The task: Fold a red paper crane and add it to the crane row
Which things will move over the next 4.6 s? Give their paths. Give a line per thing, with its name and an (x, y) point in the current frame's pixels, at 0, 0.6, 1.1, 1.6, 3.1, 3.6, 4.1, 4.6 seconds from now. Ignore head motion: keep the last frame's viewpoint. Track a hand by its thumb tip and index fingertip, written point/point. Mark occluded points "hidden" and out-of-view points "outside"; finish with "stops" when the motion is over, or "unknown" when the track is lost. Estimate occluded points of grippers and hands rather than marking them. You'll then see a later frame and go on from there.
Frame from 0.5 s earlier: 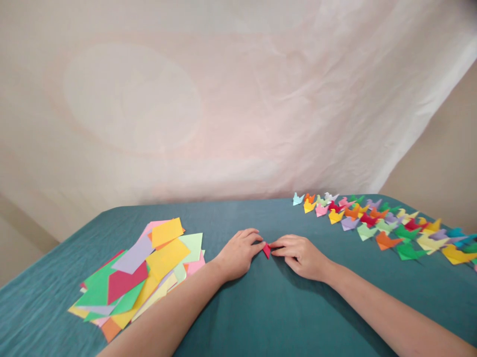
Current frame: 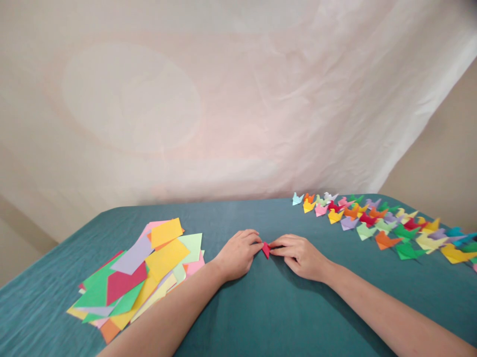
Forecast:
right hand: (285, 254)/(267, 256) (286, 254)/(267, 254) (285, 253)/(266, 251) (284, 253)/(263, 247) (281, 251)/(262, 244) stops

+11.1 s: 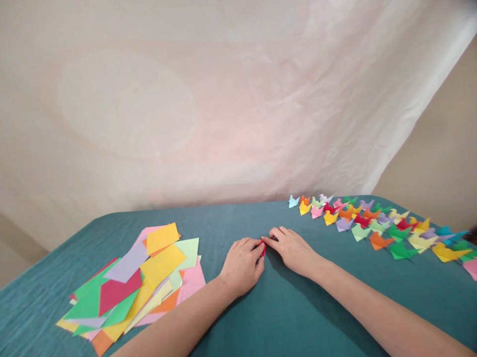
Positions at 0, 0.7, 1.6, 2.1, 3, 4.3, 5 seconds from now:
left hand: (264, 257)/(269, 248) (267, 259)/(268, 248) (269, 264)/(268, 251) (269, 266)/(269, 251) (270, 268)/(270, 253) (260, 257)/(268, 245) (260, 257)/(266, 248)
right hand: (275, 245)/(263, 241) (276, 247)/(262, 239) (274, 248)/(261, 243) (273, 249)/(261, 243) (270, 246)/(263, 242) (278, 254)/(264, 250) (277, 255)/(262, 249)

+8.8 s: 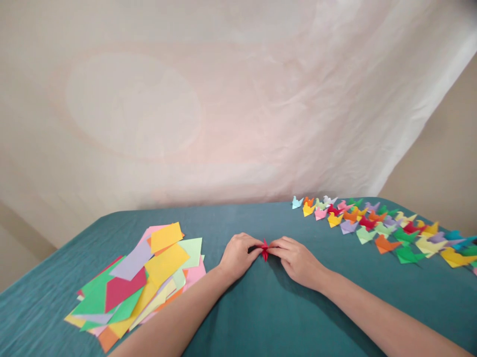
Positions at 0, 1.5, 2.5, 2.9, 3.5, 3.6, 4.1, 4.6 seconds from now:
left hand: (264, 250)/(268, 248) (258, 251)/(267, 246) (272, 265)/(272, 253) (274, 271)/(270, 252) (276, 274)/(269, 251) (277, 274)/(269, 251) (275, 280)/(270, 255) (278, 287)/(269, 254)
right hand: (281, 255)/(265, 253) (268, 256)/(265, 252) (270, 255)/(265, 246) (274, 254)/(266, 253) (272, 255)/(269, 255) (272, 255)/(270, 256) (274, 254)/(268, 255) (276, 255)/(264, 250)

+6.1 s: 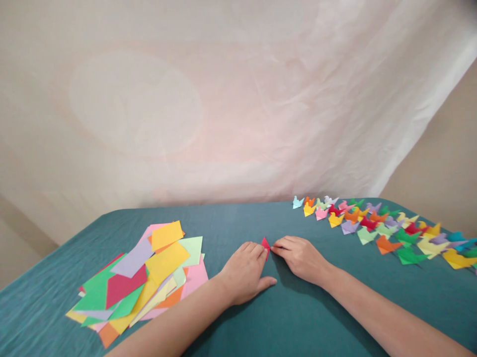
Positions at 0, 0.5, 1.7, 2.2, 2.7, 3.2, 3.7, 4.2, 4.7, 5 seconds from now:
left hand: (279, 283)/(271, 255) (277, 281)/(272, 252) (278, 282)/(269, 251) (273, 272)/(268, 253) (267, 266)/(269, 255) (261, 256)/(266, 257) (258, 254)/(267, 248) (261, 258)/(268, 247) stops
right hand: (278, 254)/(270, 253) (278, 254)/(270, 253) (280, 253)/(269, 248) (277, 253)/(265, 247) (276, 256)/(262, 249) (277, 257)/(260, 249) (278, 257)/(261, 252) (278, 258)/(262, 256) (275, 261)/(260, 260) (277, 257)/(262, 262)

